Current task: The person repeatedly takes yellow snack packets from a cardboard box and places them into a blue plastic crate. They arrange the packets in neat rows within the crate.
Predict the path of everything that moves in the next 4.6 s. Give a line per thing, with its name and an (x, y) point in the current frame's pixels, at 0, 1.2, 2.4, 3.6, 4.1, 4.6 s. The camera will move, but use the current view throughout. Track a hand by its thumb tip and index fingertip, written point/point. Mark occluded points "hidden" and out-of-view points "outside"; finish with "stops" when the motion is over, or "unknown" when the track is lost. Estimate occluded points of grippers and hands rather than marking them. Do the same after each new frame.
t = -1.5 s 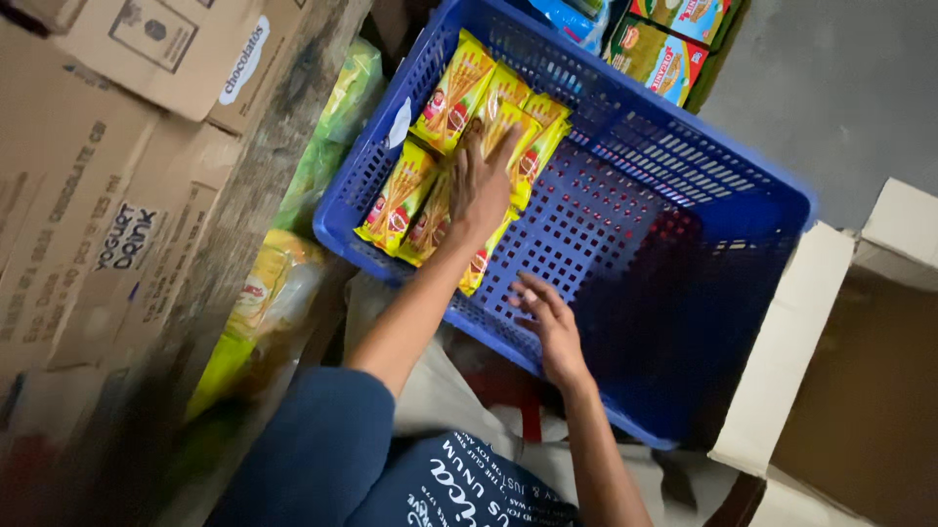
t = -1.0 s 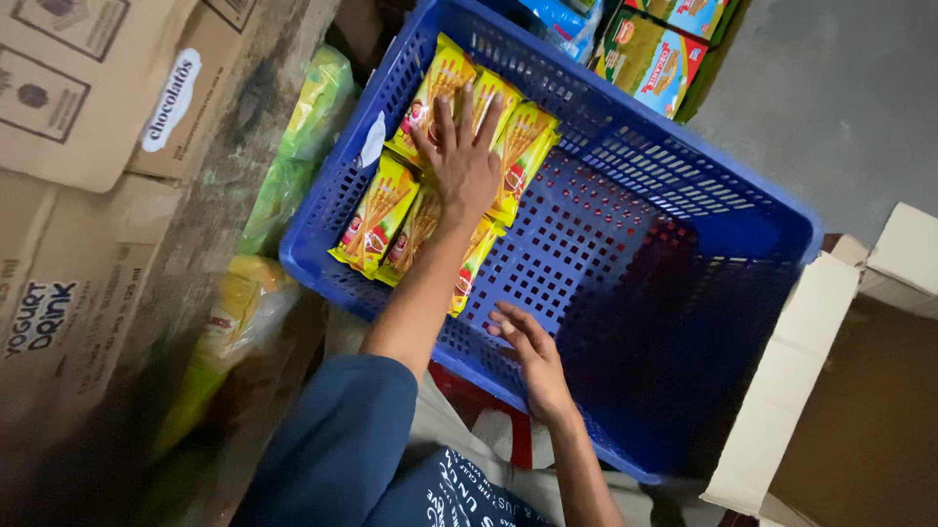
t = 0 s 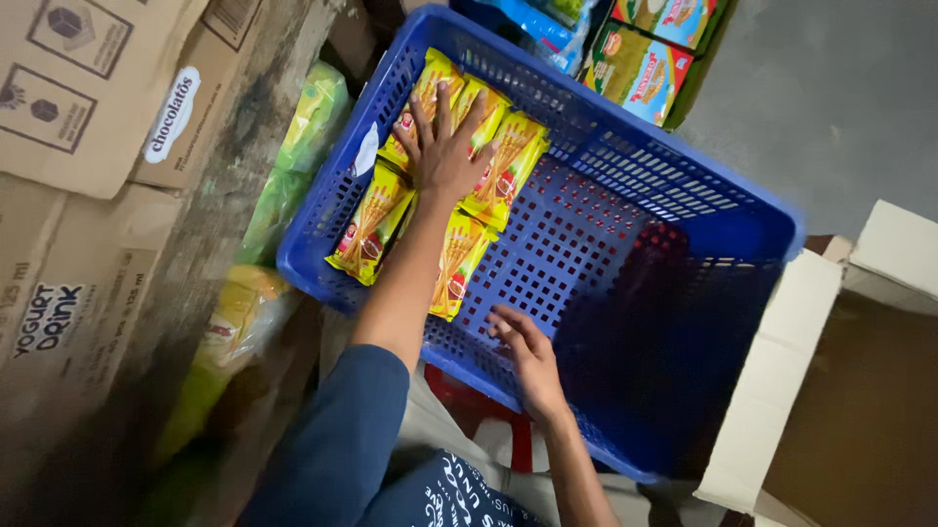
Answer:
yellow snack packet: hidden (745, 408) (715, 392) (734, 347) (551, 306) (524, 226)
left hand: (496, 142)/(480, 93) (554, 374)/(561, 344) (559, 371)/(562, 344) (550, 359)/(561, 335) (563, 315)/(549, 265) (534, 231)/(536, 185)
right hand: (502, 324)/(493, 308) (796, 422)/(779, 404) (725, 432)/(715, 410) (753, 357)/(745, 368) (558, 318)/(548, 304) (551, 339)/(540, 319)

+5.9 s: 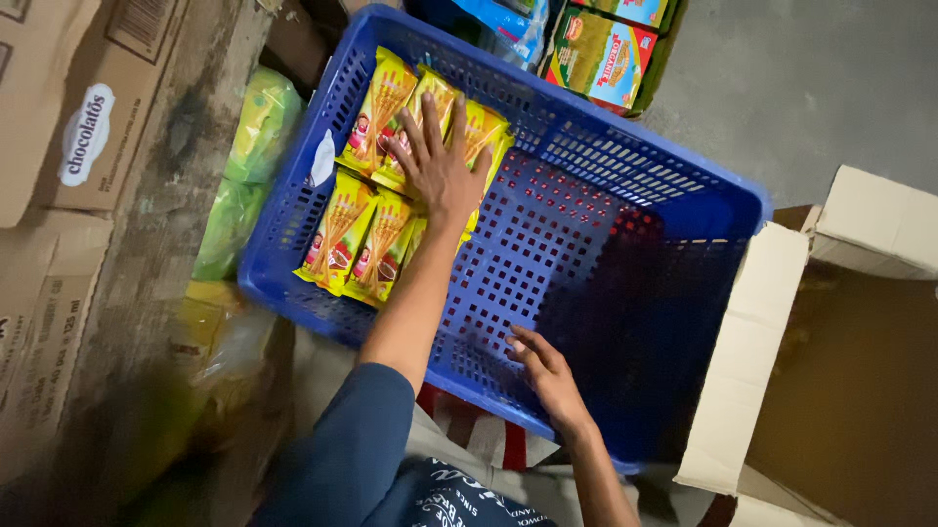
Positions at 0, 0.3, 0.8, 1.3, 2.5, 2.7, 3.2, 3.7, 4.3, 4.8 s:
yellow snack packet: hidden hidden hidden hidden (698, 323) (698, 323) (719, 353) (763, 380) (897, 378) (596, 318)
left hand: (491, 145)/(457, 95) (486, 147)/(456, 98) (492, 150)/(458, 98) (557, 315)/(557, 256) (546, 373)/(524, 383) (540, 369)/(522, 379) (533, 364)/(520, 369) (536, 366)/(523, 369) (549, 368)/(557, 360) (580, 352)/(562, 293)
right hand: (516, 345)/(507, 328) (516, 345)/(507, 328) (537, 348)/(531, 323) (743, 395)/(744, 369) (723, 347)/(735, 311) (709, 321)/(726, 313) (712, 366)/(724, 367) (761, 382)/(767, 388) (896, 396)/(879, 374) (601, 334)/(596, 312)

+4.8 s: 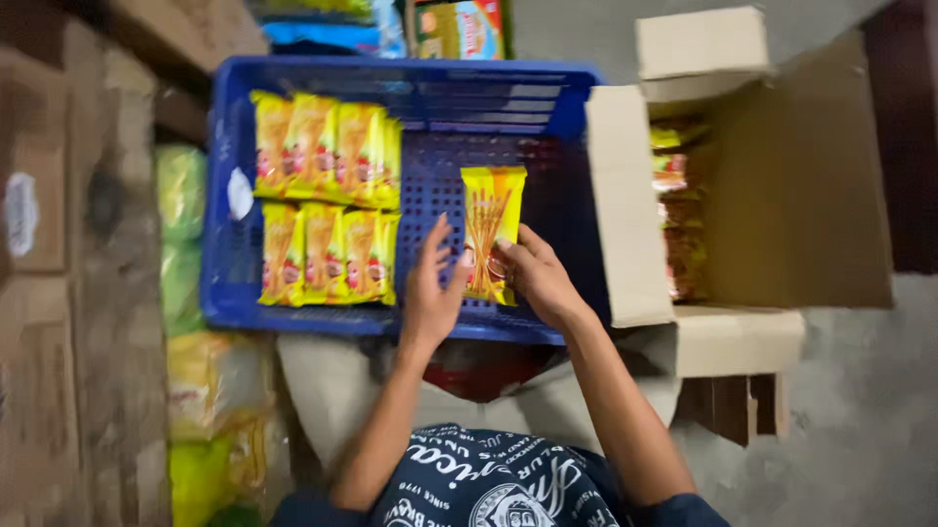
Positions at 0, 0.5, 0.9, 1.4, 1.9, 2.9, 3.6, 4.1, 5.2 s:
yellow snack packet: (491, 234) (402, 234) (281, 245) (279, 247) (276, 254) (273, 247) stops
yellow snack packet: hidden hidden hidden hidden hidden hidden (671, 166) (632, 167) (693, 145)
left hand: (467, 257)/(441, 219) (419, 249)/(378, 211) (316, 231)/(275, 195) (304, 236)/(265, 203) (341, 242)/(301, 213) (408, 257)/(378, 222) (476, 272)/(484, 263) (464, 271)/(468, 263) (465, 275)/(467, 266)
right hand: (499, 246)/(492, 231) (439, 250)/(407, 247) (420, 282)/(413, 270) (422, 284)/(413, 276) (424, 286)/(416, 279) (541, 274)/(542, 246) (705, 193)/(702, 180) (654, 171)/(651, 161) (692, 161)/(712, 179)

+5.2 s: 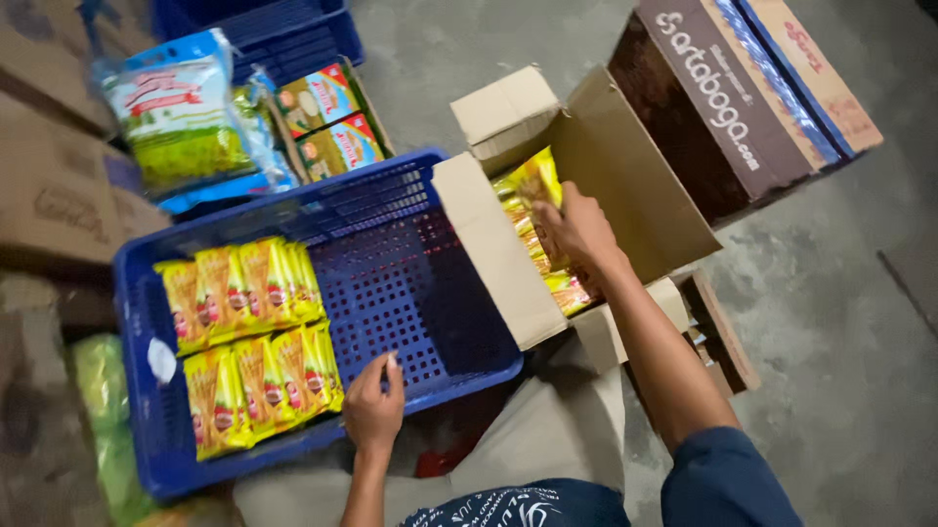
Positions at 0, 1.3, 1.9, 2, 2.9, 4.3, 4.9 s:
yellow snack packet: (536, 190) (348, 357) (247, 383) (248, 383) (258, 390) (262, 383) (262, 383)
yellow snack packet: (529, 172) (529, 172) (529, 172) (529, 172) (529, 172) (529, 172) (516, 189)
left hand: (392, 364)/(393, 355) (355, 345)/(319, 325) (261, 369)/(221, 345) (258, 373)/(219, 347) (289, 369)/(230, 351) (380, 369)/(374, 398) (367, 377)/(371, 377)
right hand: (539, 203)/(563, 211) (373, 329)/(351, 352) (387, 326)/(358, 347) (389, 325)/(358, 347) (363, 370)/(363, 375) (558, 194)/(551, 189) (534, 189)/(526, 180)

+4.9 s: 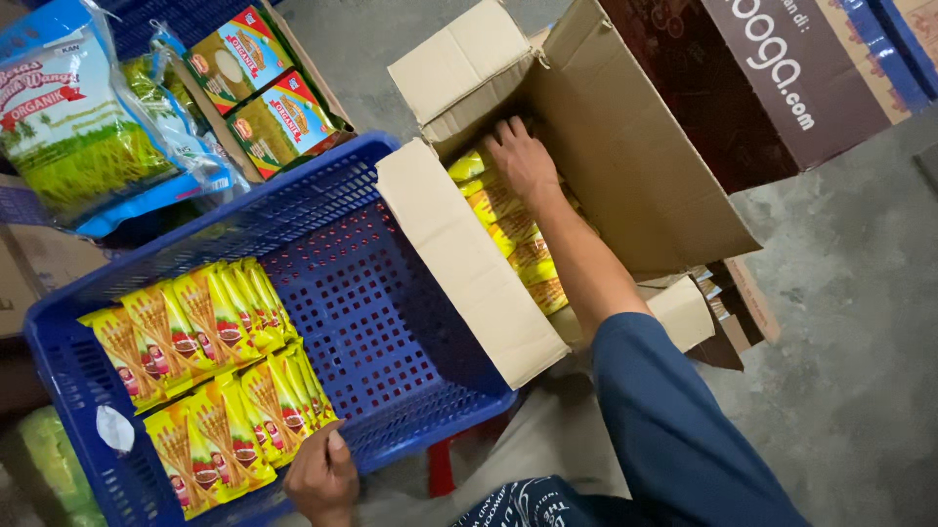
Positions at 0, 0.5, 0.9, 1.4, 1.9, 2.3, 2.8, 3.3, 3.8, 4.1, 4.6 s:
yellow snack packet: (481, 158) (485, 165) (516, 167) (467, 228) (323, 399) (306, 421) (324, 388) (281, 403) (250, 425) (272, 415) (273, 414)
left hand: (332, 437)/(341, 425) (326, 427)/(336, 419) (324, 429)/(337, 424) (327, 434)/(335, 427) (333, 426)/(317, 379) (321, 404)/(299, 385) (204, 437)/(169, 434) (247, 448)/(209, 416) (259, 432)/(215, 410) (259, 436)/(219, 414) (237, 429)/(193, 412)
right hand: (503, 154)/(493, 144) (498, 176)/(487, 144) (528, 197)/(530, 156) (470, 279)/(474, 214) (363, 445)/(344, 376) (327, 454)/(322, 403) (332, 406)/(347, 395) (279, 425)/(311, 403) (240, 466)/(273, 430) (237, 406)/(289, 370) (219, 407)/(285, 364)

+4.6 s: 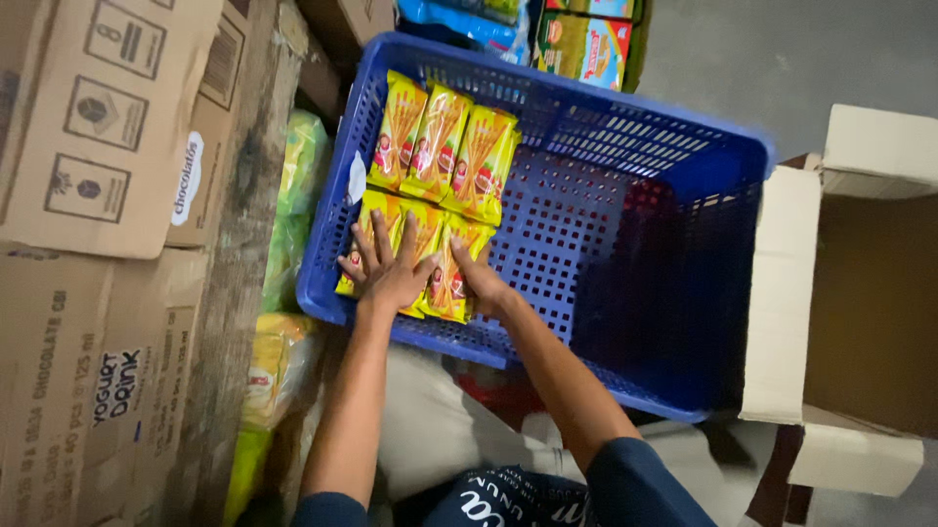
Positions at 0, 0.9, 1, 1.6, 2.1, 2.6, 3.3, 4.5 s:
yellow snack packet: hidden hidden hidden (792, 297) (792, 297) (792, 297) (784, 298) outside
left hand: (433, 257)/(409, 215) (541, 299)/(507, 242) (588, 326)/(564, 275) (657, 339)/(640, 310) (652, 334)/(638, 305) (658, 335)/(649, 311) (653, 339)/(640, 315) (657, 344)/(659, 321)
right hand: (444, 230)/(477, 237) (649, 290)/(651, 258) (822, 310)/(834, 281) (761, 307)/(796, 266) (718, 337)/(725, 295) (720, 338)/(725, 296) (737, 308)/(719, 294) (866, 299)/(872, 304)

